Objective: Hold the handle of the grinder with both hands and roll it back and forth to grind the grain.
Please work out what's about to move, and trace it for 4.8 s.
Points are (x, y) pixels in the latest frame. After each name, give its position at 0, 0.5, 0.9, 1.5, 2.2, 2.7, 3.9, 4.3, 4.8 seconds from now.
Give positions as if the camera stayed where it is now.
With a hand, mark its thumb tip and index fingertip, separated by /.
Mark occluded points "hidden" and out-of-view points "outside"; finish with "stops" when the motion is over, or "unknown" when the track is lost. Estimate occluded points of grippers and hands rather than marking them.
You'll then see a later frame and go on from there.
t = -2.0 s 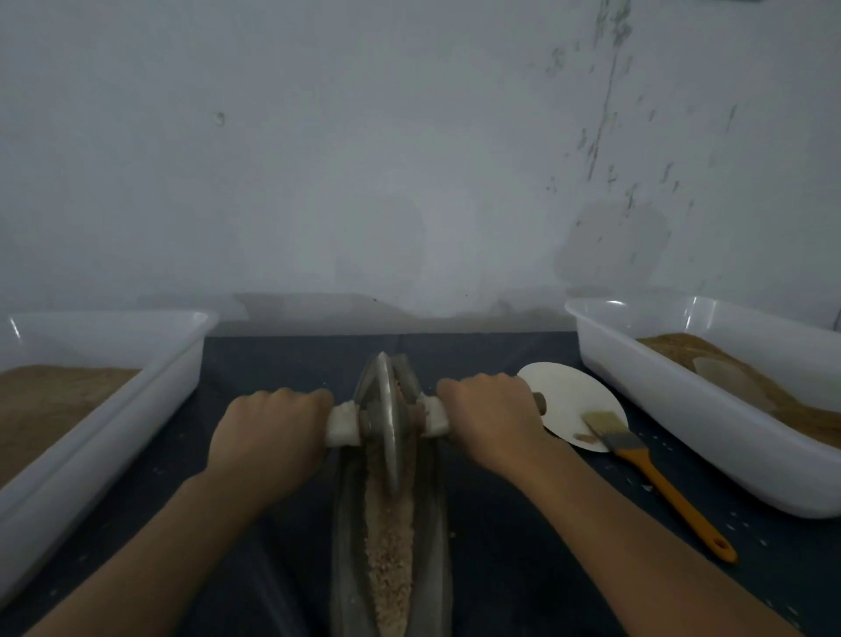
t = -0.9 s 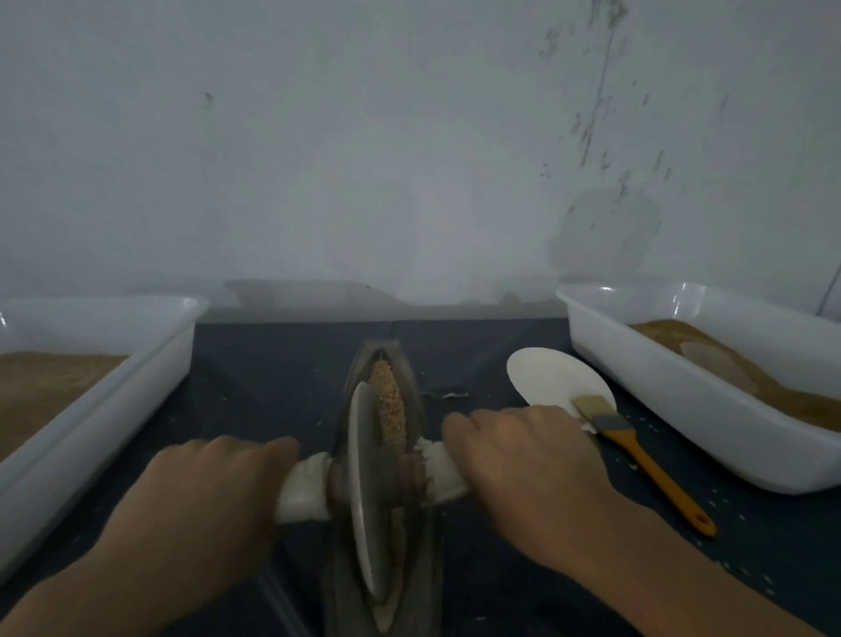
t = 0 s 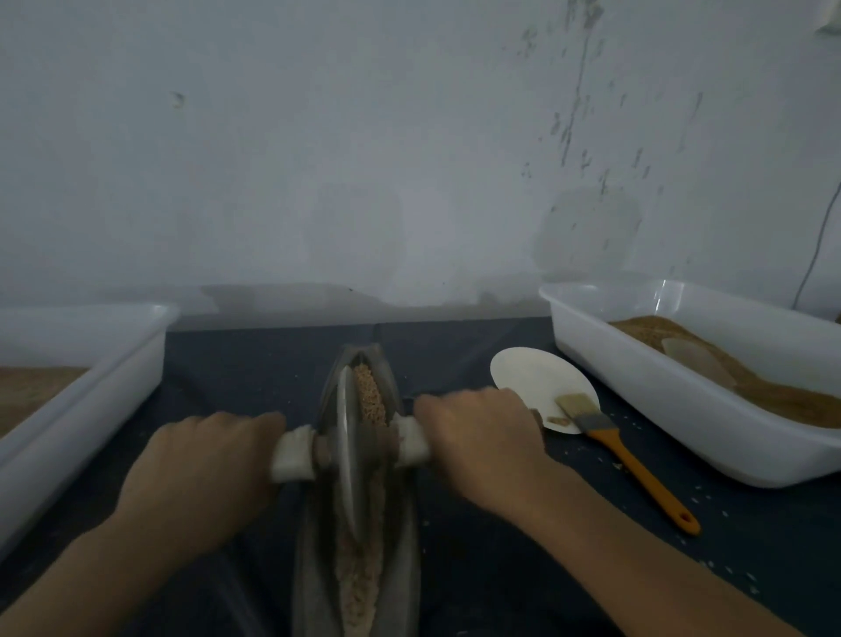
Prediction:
metal grinding wheel with wooden axle handle: (351, 448) (346, 483) (359, 416) (357, 461) (353, 471) (352, 476) (364, 407) (365, 484) (364, 396)
left hand: (279, 480)/(258, 459) (269, 516)/(258, 490) (296, 429)/(278, 420) (282, 479)/(259, 464) (254, 538)/(252, 489) (293, 489)/(270, 475) (297, 419)/(286, 410) (277, 502)/(255, 494) (295, 407)/(284, 399)
right hand: (436, 452)/(435, 431) (451, 496)/(444, 463) (420, 409)/(420, 394) (438, 467)/(437, 443) (445, 483)/(444, 460) (441, 499)/(438, 467) (417, 405)/(420, 390) (466, 503)/(455, 479) (419, 397)/(421, 381)

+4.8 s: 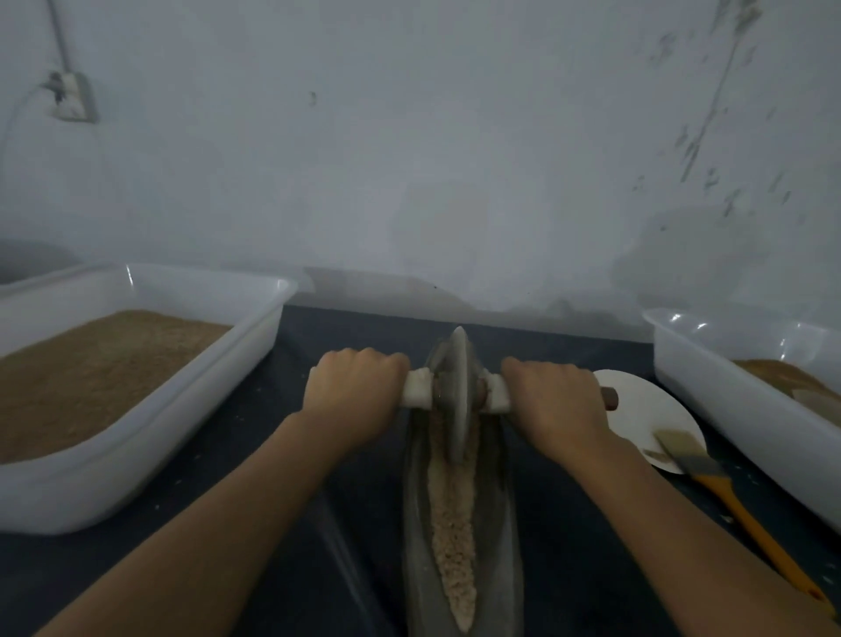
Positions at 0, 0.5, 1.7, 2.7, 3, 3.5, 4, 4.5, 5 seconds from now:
metal grinding wheel with wooden axle handle: (459, 391) (467, 455) (456, 386) (463, 451) (467, 441) (460, 449) (463, 389) (465, 461) (452, 433)
left hand: (393, 390)/(388, 380) (383, 449)/(379, 431) (395, 390)/(389, 379) (391, 457)/(393, 435) (391, 439)/(388, 418) (370, 477)/(376, 440) (397, 383)/(391, 376) (380, 459)/(374, 439) (387, 436)/(375, 421)
right hand: (510, 402)/(518, 387) (556, 495)/(559, 471) (517, 398)/(522, 382) (550, 493)/(551, 459) (556, 487)/(557, 457) (573, 485)/(565, 457) (527, 397)/(536, 387) (568, 511)/(576, 483) (557, 467)/(553, 439)

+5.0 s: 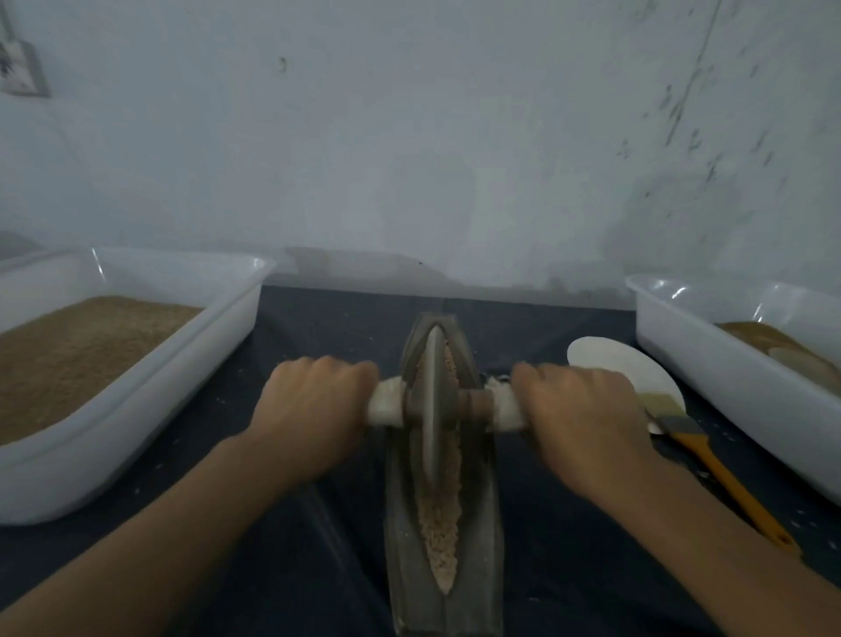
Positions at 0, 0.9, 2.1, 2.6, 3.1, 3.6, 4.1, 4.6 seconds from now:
metal grinding wheel with wooden axle handle: (435, 405) (438, 446) (427, 362) (436, 440) (434, 404) (444, 371) (435, 442) (437, 388)
left hand: (371, 410)/(356, 396) (361, 453)/(345, 437) (375, 377)/(361, 366) (366, 451)/(350, 424) (373, 411)/(359, 396) (365, 393)/(371, 374) (359, 453)/(343, 429) (376, 393)/(368, 381)
right hand: (539, 432)/(535, 405) (580, 477)/(567, 449) (515, 358)/(509, 345) (552, 479)/(549, 445) (517, 420)/(516, 398) (509, 379)/(512, 367) (562, 472)/(549, 443) (512, 399)/(514, 384)

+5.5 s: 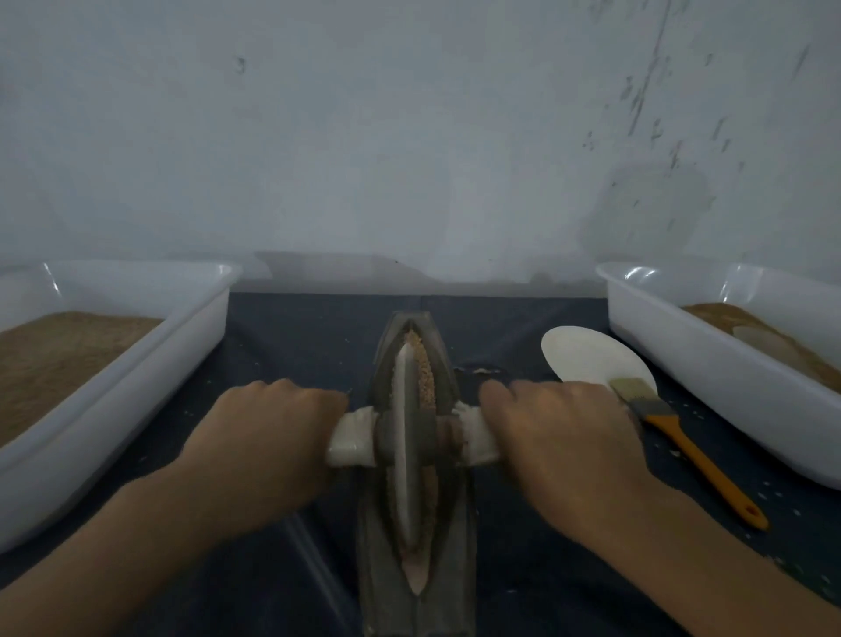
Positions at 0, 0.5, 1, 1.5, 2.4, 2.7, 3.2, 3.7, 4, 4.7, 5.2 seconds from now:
metal grinding wheel with wooden axle handle: (407, 437) (411, 368) (406, 417) (410, 425) (418, 448) (407, 376) (420, 446) (414, 386) (400, 442) (416, 442) (399, 372)
left hand: (338, 453)/(324, 431) (353, 372)/(342, 366) (348, 427)/(328, 408) (343, 440)/(334, 415) (344, 455)/(324, 430) (353, 394)/(341, 377) (311, 501)/(325, 434) (354, 389)/(340, 379) (344, 457)/(322, 437) (357, 446)/(330, 426) (352, 391)/(336, 381)
right hand: (529, 457)/(516, 429) (477, 368)/(479, 355) (501, 433)/(495, 408) (495, 458)/(496, 420) (513, 486)/(513, 452) (492, 397)/(487, 378) (513, 479)/(513, 450) (482, 395)/(481, 380) (512, 434)/(500, 426) (509, 479)/(504, 445) (483, 379)/(473, 359)

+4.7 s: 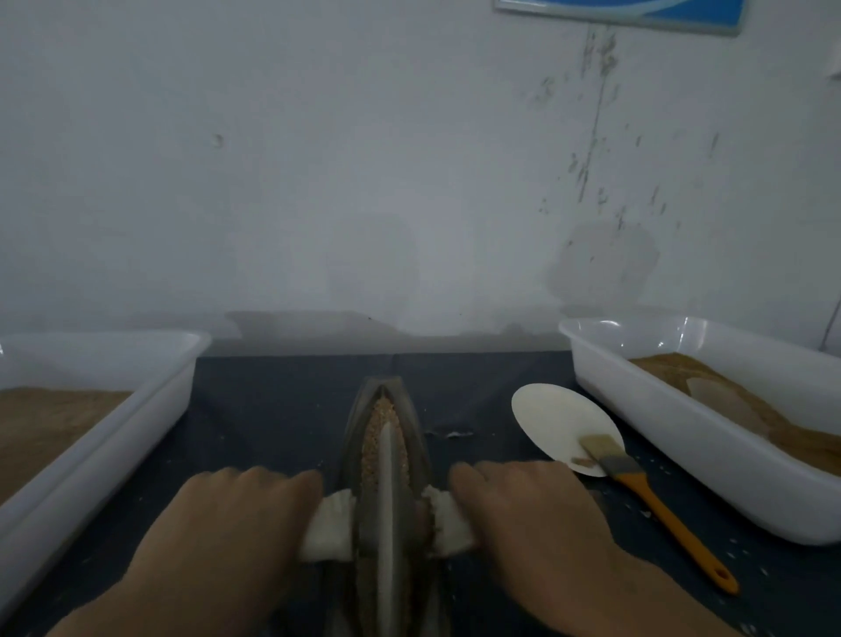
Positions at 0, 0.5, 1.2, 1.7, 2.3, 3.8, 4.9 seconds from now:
metal grinding wheel with wooden axle handle: (388, 524) (371, 444) (376, 445) (394, 522) (397, 517) (392, 504) (385, 478)
left hand: (326, 532)/(298, 513) (322, 466)/(305, 459) (308, 490)/(304, 465) (287, 598)/(294, 533) (316, 521)/(305, 495) (312, 524)/(297, 497) (304, 497)/(291, 480)
right hand: (485, 558)/(477, 522) (455, 446)/(444, 427) (450, 442)/(444, 422) (489, 549)/(484, 520) (484, 560)/(476, 512) (504, 528)/(495, 499) (501, 501)/(496, 470)

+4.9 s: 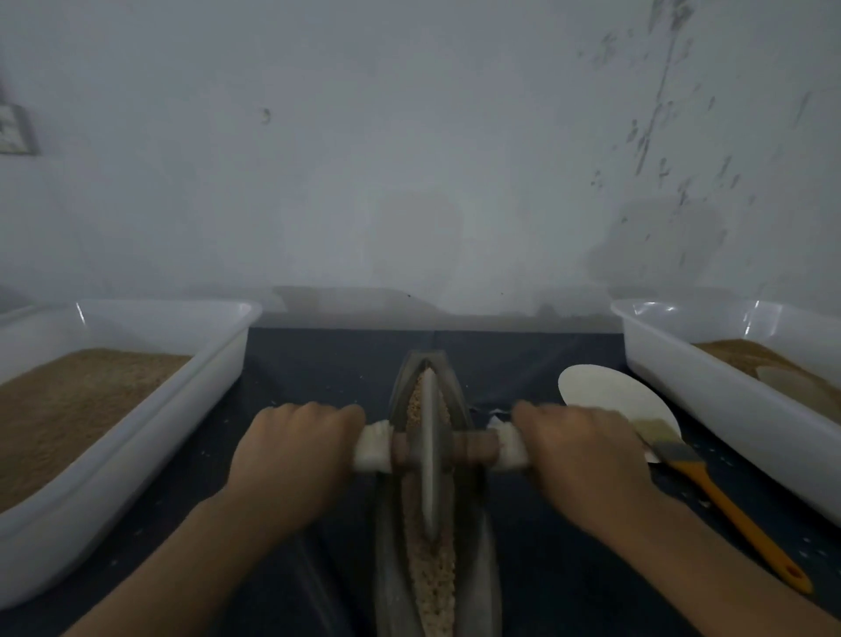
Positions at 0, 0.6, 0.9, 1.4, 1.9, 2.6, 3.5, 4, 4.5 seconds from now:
metal grinding wheel with wooden axle handle: (430, 448) (432, 486) (425, 413) (434, 476) (425, 461) (425, 423) (423, 451) (427, 408) (440, 491)
left hand: (351, 461)/(340, 444) (319, 530)/(324, 490) (359, 420)/(349, 413) (354, 481)/(336, 469) (361, 470)/(348, 453) (365, 423)/(357, 414) (359, 460)/(343, 451) (362, 412)/(350, 402) (353, 495)/(336, 476)
right hand: (547, 479)/(544, 448) (574, 511)/(568, 490) (535, 434)/(526, 415) (569, 504)/(557, 484) (551, 496)/(537, 463) (528, 456)/(518, 428) (543, 471)/(529, 446) (511, 420)/(511, 407) (556, 529)/(552, 497)

